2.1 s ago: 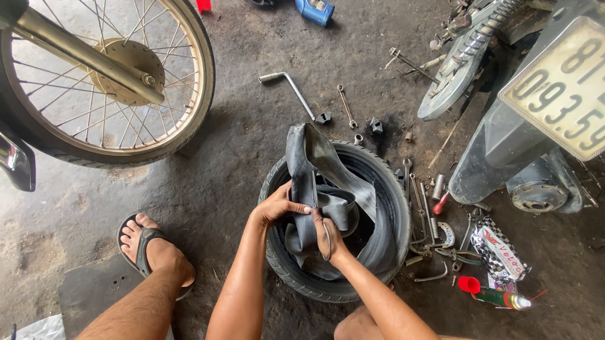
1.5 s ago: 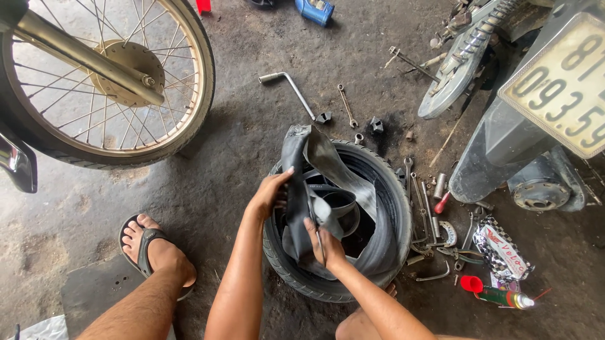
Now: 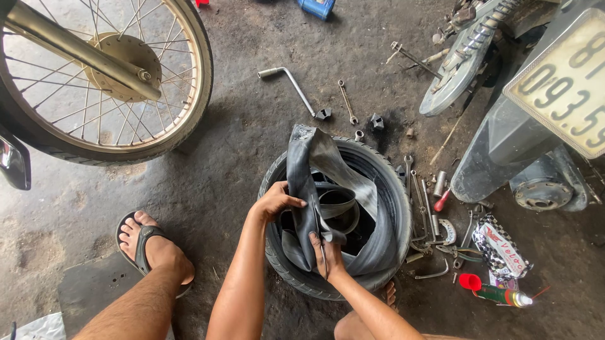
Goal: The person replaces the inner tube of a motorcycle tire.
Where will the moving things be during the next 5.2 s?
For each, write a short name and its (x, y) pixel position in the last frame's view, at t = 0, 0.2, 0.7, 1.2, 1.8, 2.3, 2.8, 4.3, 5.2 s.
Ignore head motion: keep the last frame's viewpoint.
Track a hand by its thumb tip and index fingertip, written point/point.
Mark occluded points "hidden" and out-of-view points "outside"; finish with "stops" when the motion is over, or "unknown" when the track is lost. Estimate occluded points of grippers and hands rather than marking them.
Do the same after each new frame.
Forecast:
metal scissors: (320, 238) (318, 236) (317, 222) (315, 220) (316, 217) (318, 218) (314, 226) (317, 213) (318, 208)
left hand: (305, 204)/(304, 193) (306, 202)/(304, 194) (305, 204)/(303, 196) (303, 205)/(301, 198) (304, 210)/(305, 198) (307, 203)/(308, 190) (299, 183)/(298, 182) (304, 189)/(306, 187) (307, 197)/(309, 196)
right hand: (313, 235)/(314, 239) (310, 229)/(310, 241) (312, 220)/(317, 243) (310, 218)/(316, 239) (310, 216)/(317, 235) (311, 217)/(318, 235) (307, 223)/(315, 242) (312, 213)/(317, 230) (312, 209)/(317, 221)

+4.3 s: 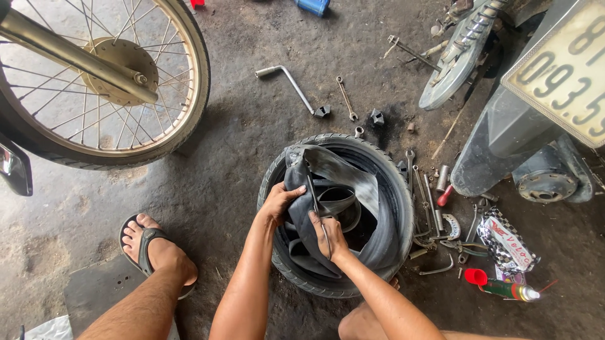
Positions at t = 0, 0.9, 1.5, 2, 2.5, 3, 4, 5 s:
old gray inner tube: (329, 191) (330, 195) (333, 195) (332, 195) (333, 195) (333, 194) (339, 198) (350, 210)
metal scissors: (318, 212) (318, 207) (315, 214) (318, 214) (320, 211) (321, 209) (327, 209) (332, 205)
left hand: (304, 188)/(305, 186) (307, 197)/(309, 195) (300, 181)/(302, 180) (308, 185)/(305, 182) (308, 184)/(307, 181) (311, 190)/(310, 186) (318, 201)/(319, 195) (326, 188)/(325, 187)
right hand: (312, 212)/(317, 229) (312, 208)/(318, 220) (309, 220)/(316, 232) (314, 218)/(318, 230) (315, 212)/(319, 229) (315, 209)/(318, 227) (321, 206)/(322, 225) (329, 203)/(317, 218)

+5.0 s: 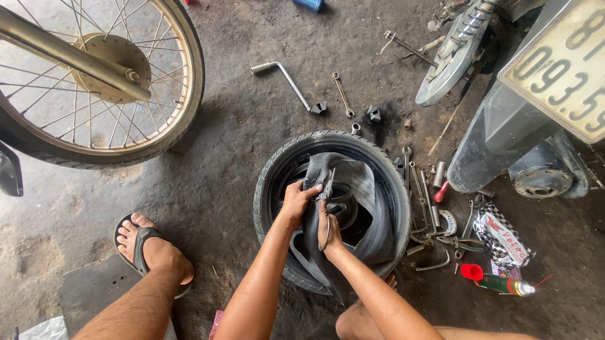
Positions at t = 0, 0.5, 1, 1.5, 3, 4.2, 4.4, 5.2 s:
old gray inner tube: (345, 208) (348, 209) (348, 211) (327, 218) (355, 223) (370, 221) (381, 218) (371, 240)
metal scissors: (327, 203) (330, 201) (333, 202) (341, 200) hidden hidden hidden hidden
left hand: (321, 186)/(320, 185) (323, 191)/(324, 191) (326, 195)/(327, 194) (302, 190)/(308, 192) (351, 202)/(357, 187) (362, 182)/(369, 172) (370, 177)/(388, 159) (367, 191)/(346, 224)
right hand: (324, 201)/(313, 216) (331, 197)/(312, 210) (333, 198)/(319, 214) (339, 196)/(329, 215) (356, 179)/(355, 178) (398, 192)/(399, 191) (403, 198)/(407, 191) (401, 235)/(392, 234)

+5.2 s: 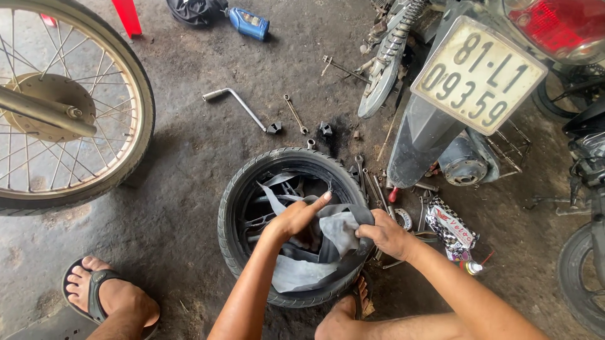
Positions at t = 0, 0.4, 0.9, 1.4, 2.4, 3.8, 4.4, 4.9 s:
old gray inner tube: (336, 241) (337, 224) (338, 219) (338, 222) (369, 227) (471, 168) (448, 163) (464, 150)
long rubber strip: (274, 194) (274, 194) (274, 194) (274, 194) (291, 221) hidden hidden (171, 226)
left hand: (327, 196)/(313, 230) (324, 192)/(313, 187) (334, 202)/(319, 172) (327, 209)/(325, 174) (305, 221)/(302, 214) unknown
right hand: (361, 231)/(353, 233) (363, 227)/(350, 226) (350, 210)/(353, 197) (353, 208)/(350, 204) (395, 192)/(389, 189) (536, 159)/(531, 144) (504, 142)/(496, 135) (527, 135)/(526, 119)

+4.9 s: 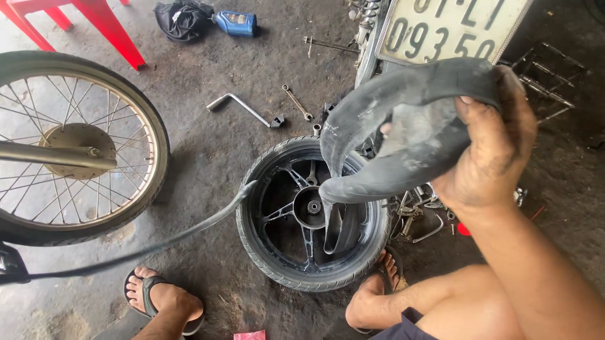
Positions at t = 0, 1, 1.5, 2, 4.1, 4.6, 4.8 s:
old gray inner tube: (411, 127) (273, 167) stops
long rubber strip: (142, 251) hidden hidden hidden (209, 185) stops
checkered plastic tube package: (470, 206) (470, 206) (456, 140) (406, 134) (322, 201) (278, 232) (277, 236)
left hand: (115, 181)/(82, 96) (192, 289)/(197, 254) unknown
right hand: (467, 99)/(465, 78) (395, 128)/(399, 129) (412, 147)/(428, 145) (426, 139)/(430, 134) unknown

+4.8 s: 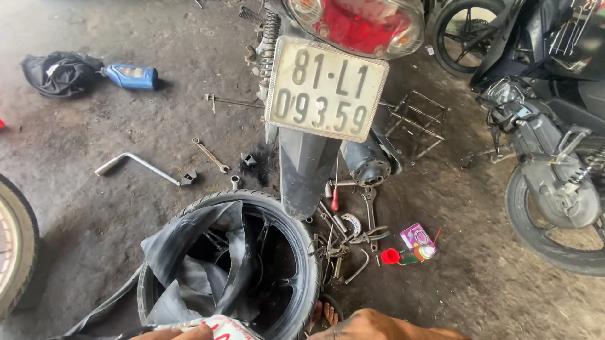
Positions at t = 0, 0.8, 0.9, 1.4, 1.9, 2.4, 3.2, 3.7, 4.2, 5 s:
checkered plastic tube package: (222, 331) (278, 302) (278, 304) (264, 303) (251, 291) (239, 271) (226, 244) (235, 284) (248, 251) (266, 266)
new black folded inner tube: hidden hidden hidden hidden (235, 252) (209, 247) (190, 236) (239, 244) (266, 243) (282, 238)
left hand: (219, 323)/(239, 308) (278, 270)/(279, 264) (278, 273)/(279, 266) (252, 235)/(262, 234) (209, 207)/(222, 212) (151, 188)/(169, 193) (113, 177)/(132, 172) (194, 193)/(209, 197) (233, 232)/(239, 227) (225, 224)/(235, 212)

